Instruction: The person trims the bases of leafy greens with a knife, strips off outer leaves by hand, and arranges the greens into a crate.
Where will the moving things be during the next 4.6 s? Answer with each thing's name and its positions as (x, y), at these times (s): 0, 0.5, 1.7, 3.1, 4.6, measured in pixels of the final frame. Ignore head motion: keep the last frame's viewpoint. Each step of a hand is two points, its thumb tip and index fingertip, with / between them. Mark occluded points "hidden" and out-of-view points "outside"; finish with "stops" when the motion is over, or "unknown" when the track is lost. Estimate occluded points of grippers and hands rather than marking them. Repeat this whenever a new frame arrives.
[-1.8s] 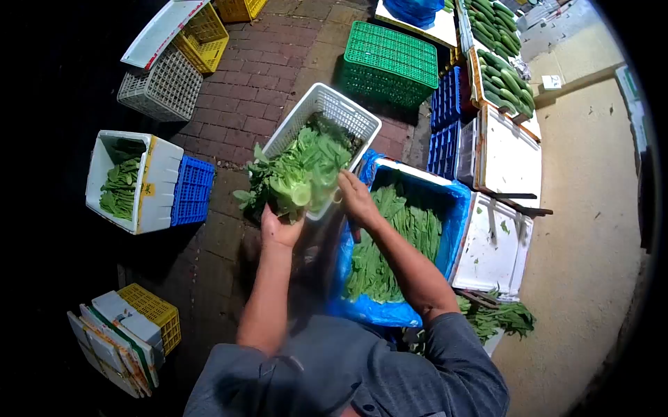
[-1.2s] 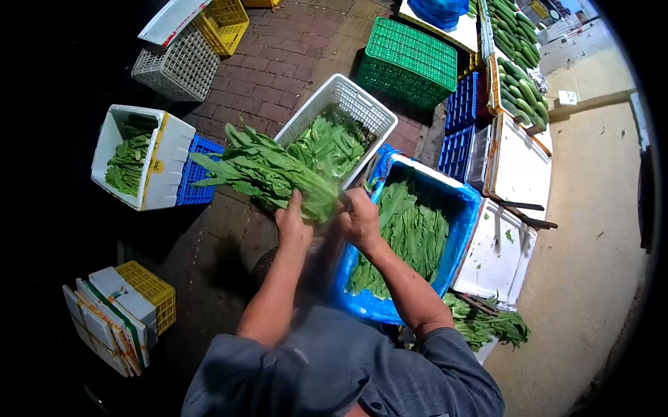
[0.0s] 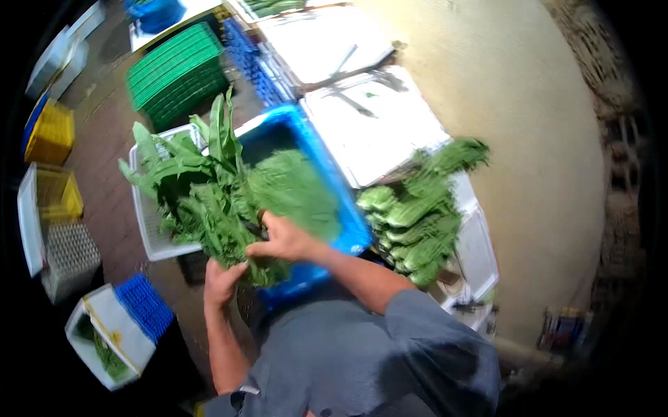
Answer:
knife with red and black handle: (254, 228) hidden (454, 233) (456, 245) (294, 289)
full head of leafy lettuce: (214, 203) (458, 200) (472, 201) (465, 205) (465, 205)
left hand: (245, 263)/(245, 244) (460, 235)/(454, 198) (274, 271)/(266, 264) (280, 269)/(271, 272) (274, 273)/(258, 276)
right hand: (251, 250)/(257, 222) (466, 224)/(456, 215) (463, 209)/(470, 218) (462, 221)/(460, 217) (275, 272)/(274, 275)

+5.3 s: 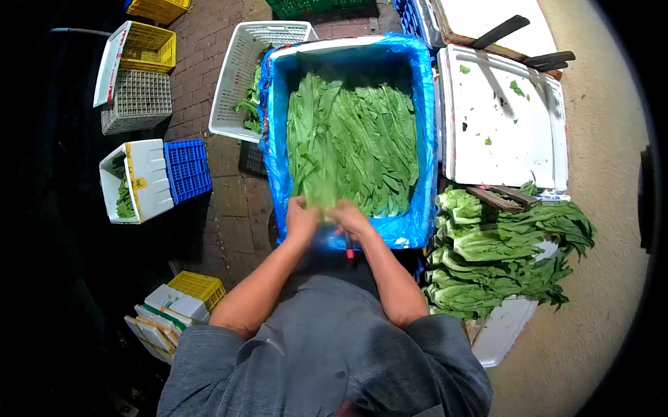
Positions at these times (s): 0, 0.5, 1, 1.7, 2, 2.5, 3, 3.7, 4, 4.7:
knife with red and black handle: (349, 244) (389, 279) (414, 308) (229, 145) hidden hidden hidden (181, 183) (168, 186) (179, 166)
slender head of leafy lettuce: (322, 162) (361, 183) (404, 193) (190, 116) (177, 136) (170, 142) (165, 151) (138, 139) (122, 149) (141, 145)
thick head of long-leaf lettuce: hidden (343, 176) (360, 195) (356, 188) stops
left hand: (317, 206)/(303, 199) (358, 248)/(351, 232) (350, 243)/(353, 236) (187, 120)/(212, 112) (178, 130)/(194, 124) (171, 135)/(187, 131) (166, 144)/(182, 138) (139, 148)/(151, 125) (118, 165)/(131, 127) (159, 132)/(171, 129)
right hand: (327, 210)/(330, 209) (377, 243)/(380, 234) (415, 271)/(421, 255) (223, 161)/(237, 133) (178, 170)/(183, 129) (174, 161)/(178, 135) (170, 155)/(172, 139) (163, 140)/(166, 145) (153, 155)/(157, 148) (185, 150)/(179, 136)

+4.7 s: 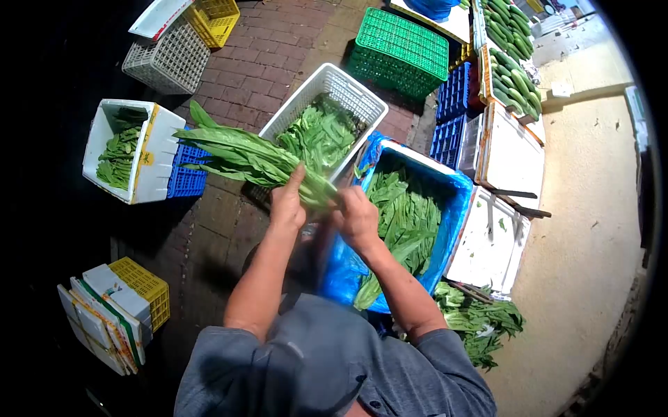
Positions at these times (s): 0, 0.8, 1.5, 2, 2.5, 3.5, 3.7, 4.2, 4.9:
knife with red and black handle: (356, 236) (376, 222) (357, 263) (433, 295) (469, 368) (461, 349) (467, 361) (411, 346) (396, 266)
slender head of leafy lettuce: (261, 162) (276, 171) (317, 170) (443, 206) (511, 335) (487, 343) (482, 338) stops
thick head of long-leaf lettuce: (391, 266) (391, 266) (391, 266) (391, 266) (391, 266) (391, 266) (391, 266) (392, 268) (352, 208)
long pale-ribbed lettuce leaf: hidden (297, 137) (323, 130) hidden hidden hidden hidden hidden hidden
narrow lettuce leaf: hidden hidden (302, 230) (265, 115) (280, 131) stops
left hand: (300, 167)/(298, 164) (302, 190)/(301, 195) (326, 204)/(325, 210) (316, 153)/(303, 147) (384, 224)/(374, 220) (363, 264)/(359, 261) (368, 269)/(361, 267) (381, 296)/(371, 282) (355, 225)/(367, 222)
right hand: (335, 209)/(339, 196) (367, 176)/(367, 178) (349, 231)/(346, 221) (445, 276)/(437, 264) (486, 364)/(484, 352) (479, 349)/(477, 347) (486, 354)/(484, 349) (423, 326)/(418, 322) (395, 286)/(403, 259)

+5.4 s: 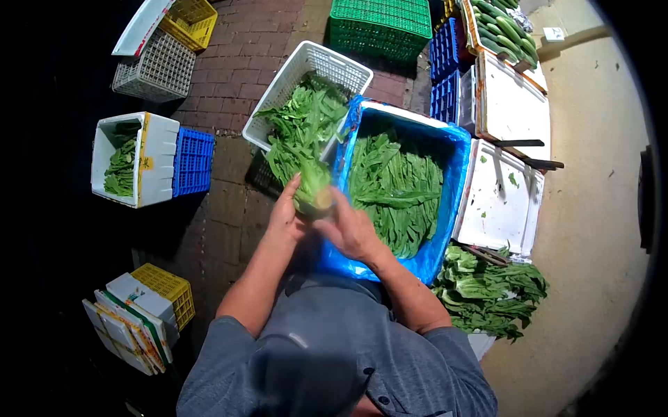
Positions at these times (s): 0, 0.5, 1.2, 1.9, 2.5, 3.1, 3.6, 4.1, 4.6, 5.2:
knife with red and black handle: (328, 208) hidden hidden (328, 192) (335, 208) (456, 299) (504, 335) (484, 312) (482, 314) (482, 320)
thick head of long-leaf lettuce: (301, 167) (286, 162) (280, 159) (256, 163) (243, 152) (475, 234) (527, 328) (509, 304) stops
left hand: (297, 174)/(315, 174) (283, 164)/(298, 163) (274, 157)/(289, 156) (241, 162)/(258, 158) (257, 180)/(264, 167) (443, 295)/(453, 268) (455, 290)/(456, 270) (326, 259)/(326, 247) (353, 240)/(344, 234) (354, 243)/(347, 237)
right hand: (317, 225)/(331, 187) (308, 205)/(310, 176) (300, 194)/(302, 169) (307, 169)/(304, 155) (322, 154)/(312, 173) (452, 283)/(463, 261) (521, 330)/(519, 327) (505, 301)/(499, 310) stops

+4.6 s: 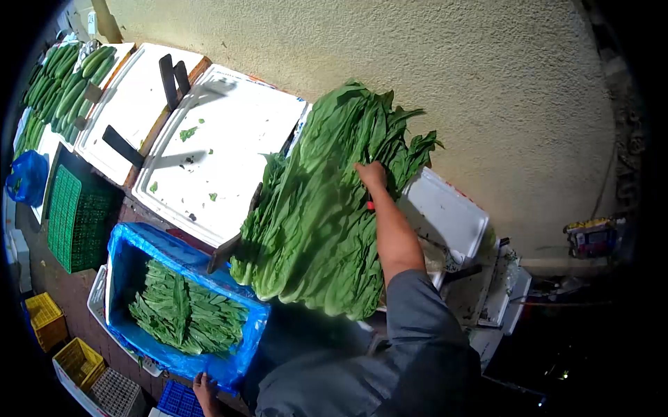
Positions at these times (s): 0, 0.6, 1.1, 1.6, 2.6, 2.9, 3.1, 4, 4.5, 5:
knife with red and black handle: (369, 200) (375, 207) (371, 213) (365, 222) (224, 364) (218, 371) (218, 372) hidden hidden hidden
thick head of long-leaf lettuce: (374, 138) (380, 142) (358, 153) stops
broad head of leafy lettuce: hidden hidden hidden (191, 335) (172, 326) (166, 328) (165, 332) (123, 389) (135, 400) (140, 402)
long dark lettuce leaf: (181, 308) (181, 308) (181, 308) (181, 308) (181, 308) (181, 308) (181, 308) (143, 342) (127, 357) (128, 355)
left hand: (203, 374)/(203, 373) (204, 376)/(204, 373) (211, 382)/(212, 383) (207, 354)/(207, 354) (201, 406)/(200, 403) (188, 403)/(188, 399) (180, 398)/(181, 393) (134, 401)/(132, 387) (136, 410)/(133, 397) (139, 410)/(136, 398)
right hand: (356, 164)/(367, 174) (360, 167)/(373, 173) (336, 123)/(345, 111) (346, 180)/(345, 168) (197, 352)/(207, 348) (192, 355)/(201, 347) (189, 358)/(198, 350) (159, 414)/(151, 398) outside/(127, 405) outside/(128, 407)

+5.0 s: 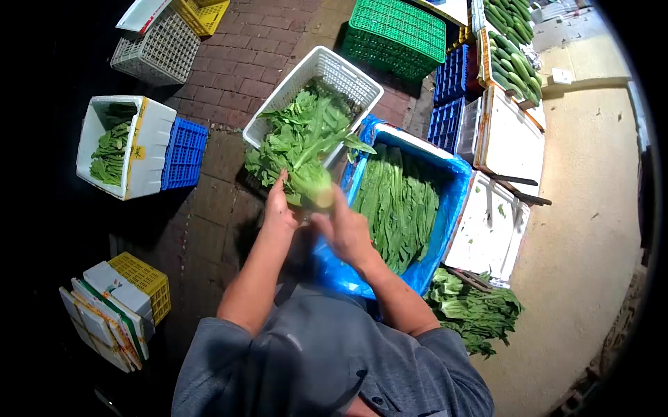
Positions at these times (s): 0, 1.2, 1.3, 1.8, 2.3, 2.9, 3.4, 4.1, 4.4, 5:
knife with red and black handle: hidden (325, 167) (325, 161) (327, 165) (331, 163) (350, 241) (335, 243) (342, 239) (348, 237) (347, 247)
broad head of leafy lettuce: (292, 170) (261, 164) (257, 163) (278, 166) (288, 174) (292, 178) (304, 176) (322, 167) (330, 165) (327, 179)
small lettuce leaf with pale stalk: hidden hidden hidden hidden hidden hidden hidden (280, 178) (278, 133) (286, 130)
left hand: (282, 168)/(304, 167) (255, 161)/(269, 161) (259, 162)/(272, 163) (287, 176)/(291, 175) (292, 183)/(299, 183) (296, 178)/(304, 180) (294, 188)/(298, 187) (280, 183)/(281, 175) (305, 168)/(292, 167) (318, 182)/(313, 188)
right hand: (315, 217)/(335, 184) (309, 165)/(317, 154) (302, 170)/(311, 162) (308, 173)/(316, 170) (312, 183)/(316, 173) (324, 198)/(325, 200) (326, 199)/(326, 194) (339, 196)/(342, 190) (338, 199)/(345, 191) (336, 217)/(348, 202)

